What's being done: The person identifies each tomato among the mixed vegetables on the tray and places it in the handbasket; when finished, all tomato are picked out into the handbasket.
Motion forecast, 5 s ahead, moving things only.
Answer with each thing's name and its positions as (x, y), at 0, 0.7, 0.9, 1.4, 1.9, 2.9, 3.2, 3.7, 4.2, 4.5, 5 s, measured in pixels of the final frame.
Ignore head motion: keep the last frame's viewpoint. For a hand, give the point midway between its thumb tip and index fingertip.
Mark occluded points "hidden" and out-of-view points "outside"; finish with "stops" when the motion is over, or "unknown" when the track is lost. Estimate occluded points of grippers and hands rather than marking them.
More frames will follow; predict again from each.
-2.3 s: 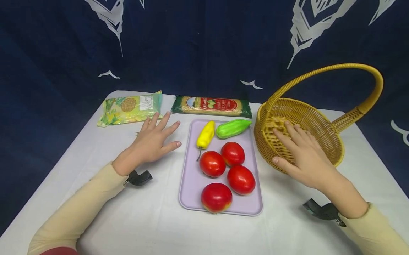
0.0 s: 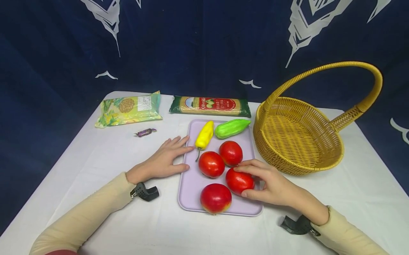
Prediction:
red tomato: (240, 181) (250, 172) (258, 165) (282, 140) (283, 134) (277, 136) (276, 139) stops
right hand: (243, 183) (255, 174) (263, 167) (289, 139) (290, 131) (281, 132) (279, 135) (279, 135) (279, 133) (280, 132) (285, 127)

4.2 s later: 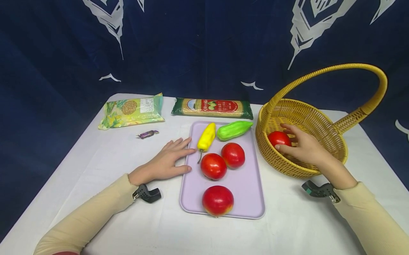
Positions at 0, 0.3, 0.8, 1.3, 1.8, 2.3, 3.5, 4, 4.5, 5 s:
right hand: (282, 135) (283, 134) (287, 129) (279, 132) (262, 138) (242, 151) (233, 158) stops

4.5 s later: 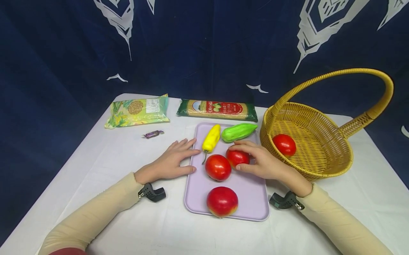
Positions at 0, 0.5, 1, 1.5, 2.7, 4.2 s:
red tomato: (238, 157) (238, 157) (245, 153) (262, 143) (311, 135) (307, 138)
right hand: (238, 158) (238, 158) (244, 155) (263, 145) (311, 134) (307, 136)

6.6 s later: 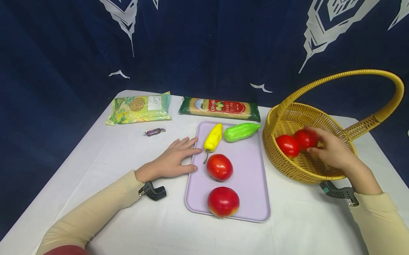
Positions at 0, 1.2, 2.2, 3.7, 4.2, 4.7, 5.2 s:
right hand: (310, 139) (302, 136) (241, 154) (219, 172) (219, 172) (219, 172) (226, 167)

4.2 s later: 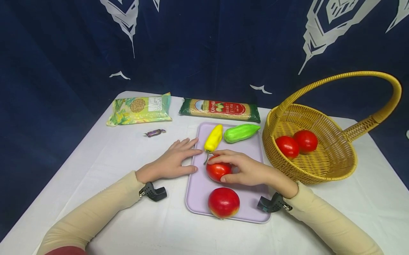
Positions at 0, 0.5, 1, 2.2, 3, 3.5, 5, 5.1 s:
red tomato: (219, 169) (219, 169) (225, 164) (300, 150) (316, 154) (311, 157) (288, 149) (287, 149)
right hand: (219, 172) (219, 172) (226, 167) (303, 152) (317, 154) (312, 157) (288, 150) (288, 149)

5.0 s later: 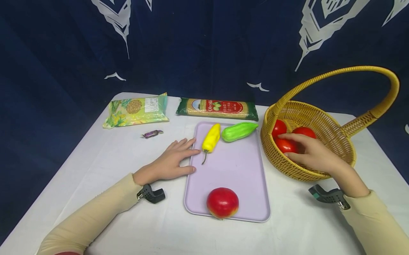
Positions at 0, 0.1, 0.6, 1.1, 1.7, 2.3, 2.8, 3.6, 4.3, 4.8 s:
right hand: (286, 147) (286, 147) (287, 147) (288, 146) (288, 143) (292, 142) (288, 141) (241, 179) (224, 210) (224, 215)

